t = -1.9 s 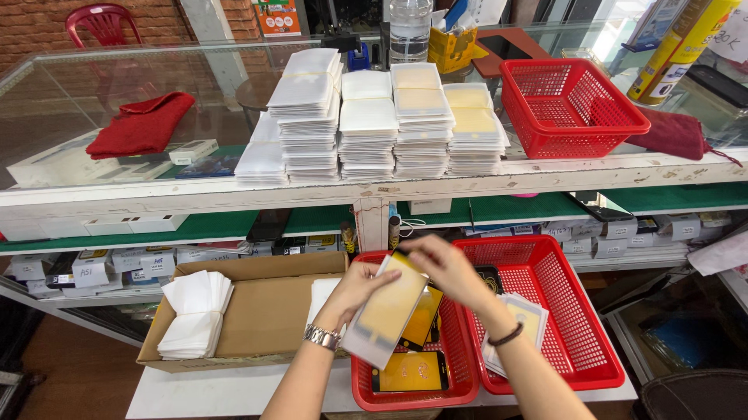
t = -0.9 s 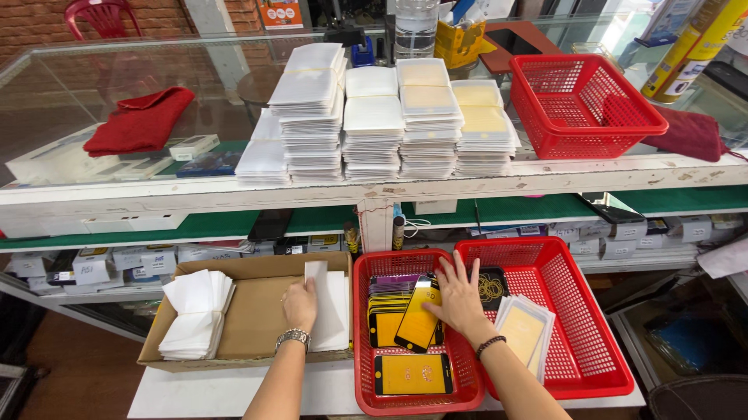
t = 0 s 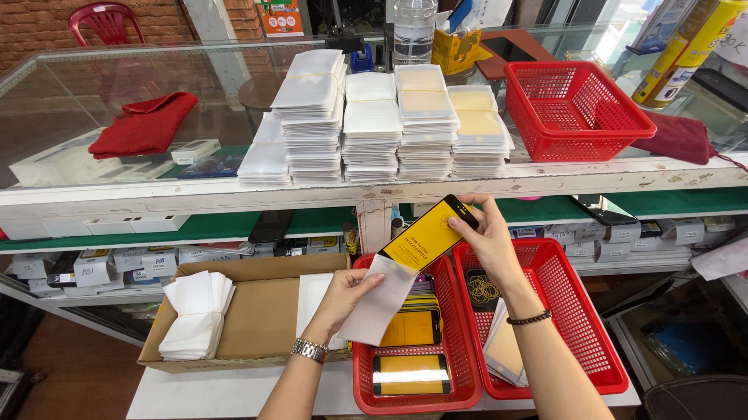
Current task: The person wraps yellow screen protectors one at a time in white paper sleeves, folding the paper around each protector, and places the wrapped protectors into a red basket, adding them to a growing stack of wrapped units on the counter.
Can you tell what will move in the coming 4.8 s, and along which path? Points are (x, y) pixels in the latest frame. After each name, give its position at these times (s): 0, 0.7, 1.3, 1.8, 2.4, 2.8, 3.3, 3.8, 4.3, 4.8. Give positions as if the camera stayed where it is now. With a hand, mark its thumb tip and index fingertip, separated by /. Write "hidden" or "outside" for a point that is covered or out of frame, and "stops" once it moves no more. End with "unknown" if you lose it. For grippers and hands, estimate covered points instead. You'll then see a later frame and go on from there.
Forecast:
yellow screen protector: (427, 238) (397, 299) (510, 330) (508, 338) (508, 338) (508, 338) (508, 338) (508, 338) hidden hidden
white paper sleeve: (378, 301) (396, 302) (510, 330) (508, 338) (508, 338) (508, 338) (508, 338) (508, 338) hidden hidden
yellow screen protector: (410, 375) (410, 375) (410, 375) (410, 375) (408, 379) (426, 253) (426, 245) (439, 303) hidden hidden
white paper sleeve: hidden (318, 308) (326, 307) (329, 312) (323, 306) (335, 285) (363, 293) (440, 303) hidden hidden
stack of sleeved screen protectors: (505, 346) (505, 346) (505, 346) (505, 346) (505, 346) (505, 346) (505, 346) (505, 346) (540, 336) (543, 335)
left hand: (380, 278)/(388, 282) (399, 266)/(405, 269) (329, 293)/(298, 288) (329, 304)/(309, 297) (325, 275)/(317, 275) (344, 268)/(347, 265) (373, 274)/(378, 274) (446, 262)/(448, 266) (536, 303)/(492, 291) (547, 319)/(534, 321)
right hand: (453, 220)/(457, 203) (418, 255)/(410, 240) (522, 301)/(519, 285) (400, 392)/(402, 347) (423, 386)/(419, 360) (448, 242)/(441, 239) (447, 221)/(441, 220) (445, 288)/(438, 263) (538, 296)/(563, 296) (540, 305)/(553, 323)

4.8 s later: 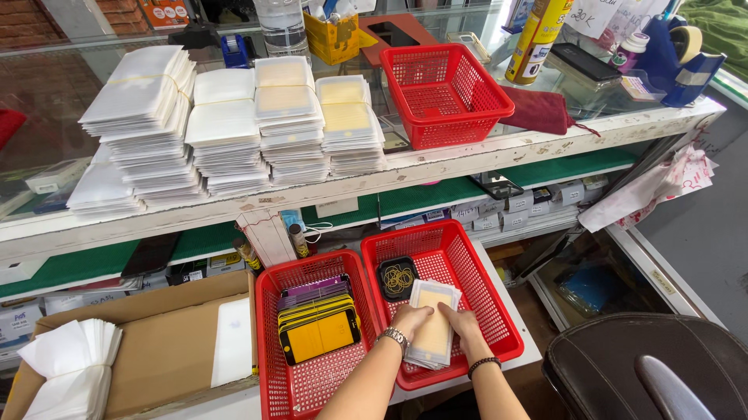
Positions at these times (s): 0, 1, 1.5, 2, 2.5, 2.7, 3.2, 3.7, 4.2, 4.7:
stack of sleeved screen protectors: (431, 324) (444, 293) (428, 281) (328, 302) (328, 298) (341, 295) (310, 303) (290, 325) (261, 322) (294, 338)
rubber band: hidden hidden hidden hidden (392, 254) (367, 265) (334, 278) (319, 298) (292, 289) (311, 281)
left hand: (439, 305)/(431, 308) (442, 305)/(433, 271) (426, 277)/(417, 263) (317, 288)/(330, 289) (320, 285)/(339, 289) (333, 283)/(351, 281) (298, 291)/(318, 286) (273, 311)/(298, 300) (237, 316)/(263, 299) (296, 333)/(303, 294)
right hand: (431, 293)/(449, 306) (486, 273)/(462, 266) (439, 273)/(434, 262) (399, 260)/(393, 252) (391, 245)/(388, 241) (366, 263)/(364, 257) (330, 286)/(327, 276) (317, 297)/(322, 293) (324, 261)/(321, 273) (263, 323)/(258, 313)

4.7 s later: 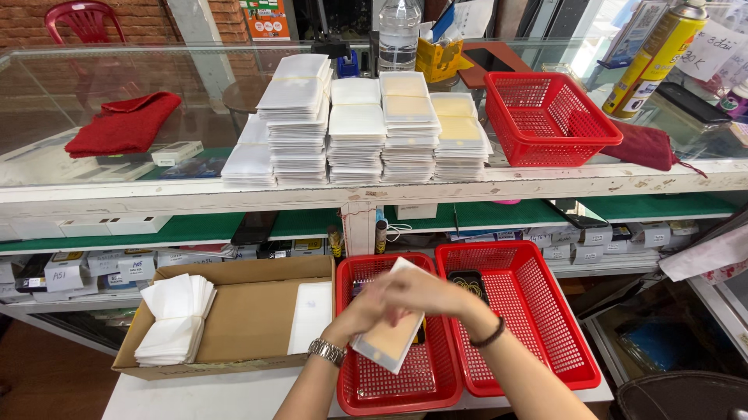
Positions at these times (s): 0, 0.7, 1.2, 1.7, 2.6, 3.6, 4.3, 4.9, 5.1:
stack of sleeved screen protectors: (394, 317) (431, 269) (507, 145) (461, 106) stops
rubber band: (410, 270) (430, 266) (506, 146) (460, 100) stops
bunch of yellow screen protectors: hidden hidden (395, 325) (395, 325) (384, 322) (391, 308) (416, 310) (398, 284) (397, 287)
left hand: (404, 311)/(405, 280) (423, 257)/(424, 257) (437, 215)/(440, 204) (318, 250)/(319, 245) (379, 307)/(377, 296) (404, 322)/(407, 321) (413, 323)/(418, 327) (395, 286)/(399, 285) (364, 277)/(347, 260)
right hand: (385, 294)/(373, 287) (457, 257)/(444, 251) (518, 162)/(536, 137) (478, 143)/(501, 122) (392, 327)/(396, 297) (409, 300)/(396, 279) (448, 262)/(444, 264) (400, 290)/(398, 287) (400, 289)/(397, 285)

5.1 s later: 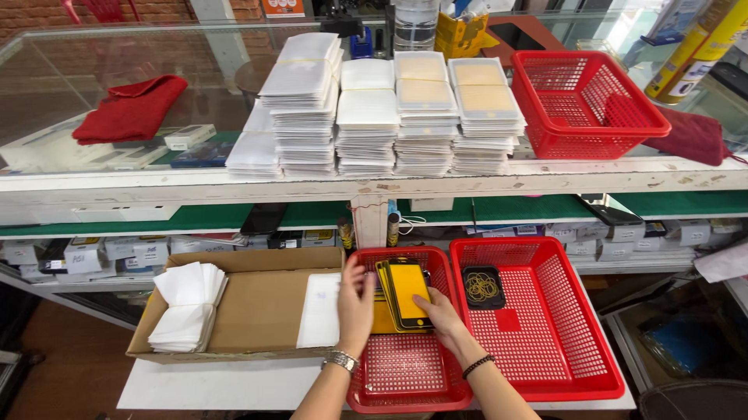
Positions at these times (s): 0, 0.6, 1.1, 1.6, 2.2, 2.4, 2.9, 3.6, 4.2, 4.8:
bunch of yellow screen protectors: (407, 295) (391, 301) (388, 335) stops
yellow screen protector: hidden hidden (420, 227) (421, 240) (400, 257) (411, 263) (523, 298) (523, 334) stops
white paper sleeve: (320, 310) (317, 307) (347, 286) (368, 295) (379, 311) (390, 311) (522, 297) (523, 334) stops
yellow screen protector: hidden hidden hidden hidden hidden hidden (398, 302) (394, 300) (424, 215) (401, 272)
white paper sleeve: hidden hidden hidden hidden hidden hidden hidden (317, 298) (361, 281) (389, 308)
left hand: (373, 277)/(356, 257) (316, 287)/(304, 287) (353, 270)/(355, 270) (370, 278)/(376, 277) (387, 286)/(392, 289) (397, 278)/(402, 279) (342, 255)/(319, 248) (308, 270)/(306, 275) (366, 271)/(371, 268) (386, 271)/(397, 275)
right hand: (411, 290)/(408, 284) (407, 291)/(421, 281) (423, 239)/(427, 221) (420, 250)/(425, 232) (415, 256)/(415, 235) (434, 227)/(433, 204) (540, 283)/(550, 257) (385, 293)/(417, 274) (441, 222)/(448, 204) (420, 240)/(417, 222)

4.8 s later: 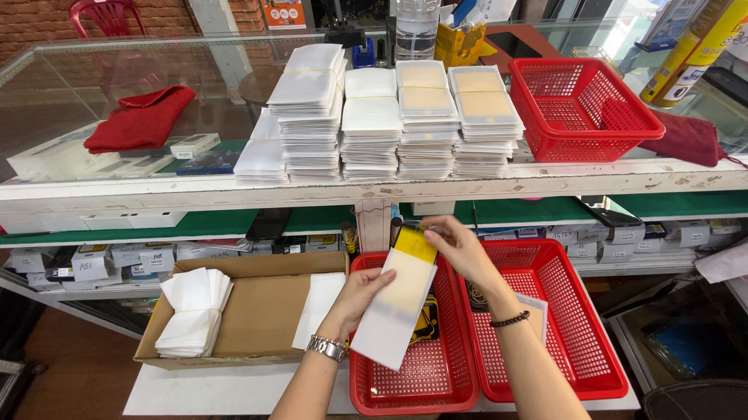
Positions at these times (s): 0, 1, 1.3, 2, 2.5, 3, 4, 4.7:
bunch of yellow screen protectors: (423, 321) (423, 321) (396, 309) (407, 355) stops
yellow screen protector: (407, 272) (527, 330) (527, 330) (527, 330) (527, 330) hidden hidden hidden
white paper sleeve: (394, 309) (527, 330) (527, 330) (527, 330) (527, 330) hidden hidden hidden
yellow screen protector: hidden (402, 304) (400, 302) (423, 225) (402, 288) (538, 315) (524, 326) (524, 326)
white paper sleeve: hidden (331, 300) (311, 288) (373, 290) (399, 298) (538, 314) (524, 326) (524, 326)
yellow screen protector: hidden hidden hidden hidden hidden (417, 348) (410, 238) (402, 248)
white paper sleeve: hidden hidden hidden hidden hidden (332, 310) (334, 278) (381, 297)
left hand: (392, 272)/(402, 276) (327, 278)/(321, 285) (310, 263)/(307, 265) (378, 268)/(386, 270) (401, 265)/(410, 269) (326, 272)/(297, 265) (337, 262)/(338, 260) (383, 266)/(389, 268)
right hand: (424, 241)/(421, 224) (438, 276)/(442, 273) (399, 312)/(415, 283) (439, 229)/(442, 222) (425, 249)/(422, 243) (547, 288)/(563, 262) (423, 247)/(424, 234) (424, 235)/(427, 206)

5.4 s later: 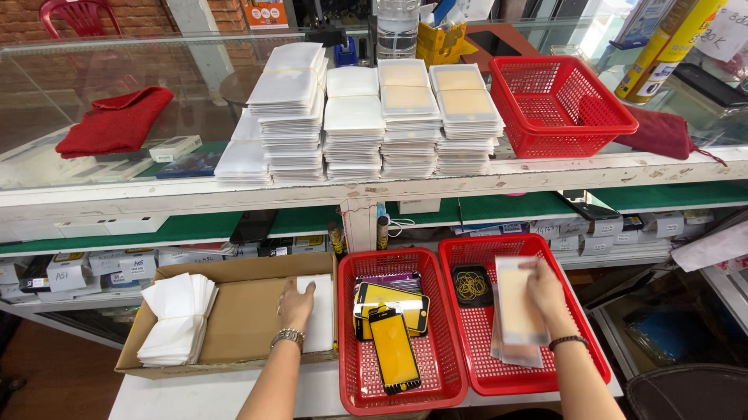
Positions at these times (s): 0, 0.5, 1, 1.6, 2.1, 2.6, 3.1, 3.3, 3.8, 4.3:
yellow screen protector: (520, 300) (507, 323) (507, 323) (507, 323) (507, 323) (507, 323) (507, 323) (507, 323) hidden hidden
white paper sleeve: (520, 300) (507, 323) (507, 323) (507, 323) (507, 323) (507, 323) (507, 323) (507, 323) hidden hidden
yellow screen protector: (392, 301) (389, 302) (409, 287) (409, 216) (419, 216) (396, 256) (422, 276) (508, 279) (515, 323) (515, 323)
white paper sleeve: (317, 310) (314, 302) (317, 273) (370, 288) (371, 287) (377, 299) (422, 276) (508, 279) (515, 323) (515, 323)
yellow screen protector: hidden hidden hidden hidden hidden hidden hidden (391, 303) (391, 303) (411, 313)
white paper sleeve: hidden hidden hidden hidden hidden hidden (313, 315) (314, 314) (318, 313) (290, 289)
left hand: (317, 278)/(287, 274) (308, 279)/(305, 288) (314, 252)/(317, 250) (374, 274)/(379, 271) (375, 274)/(382, 269) (382, 268)/(390, 270) (401, 248)/(404, 240) (331, 256)/(314, 252) (324, 289)/(295, 292) (290, 261)/(293, 265)
right hand: (531, 271)/(519, 259) (386, 328)/(421, 328) (413, 278)/(418, 277) (424, 224)/(425, 206) (434, 225)/(433, 206) (411, 259)/(403, 246) (429, 260)/(436, 221) (513, 263)/(514, 243) (402, 302)/(427, 311) (401, 298)/(412, 290)

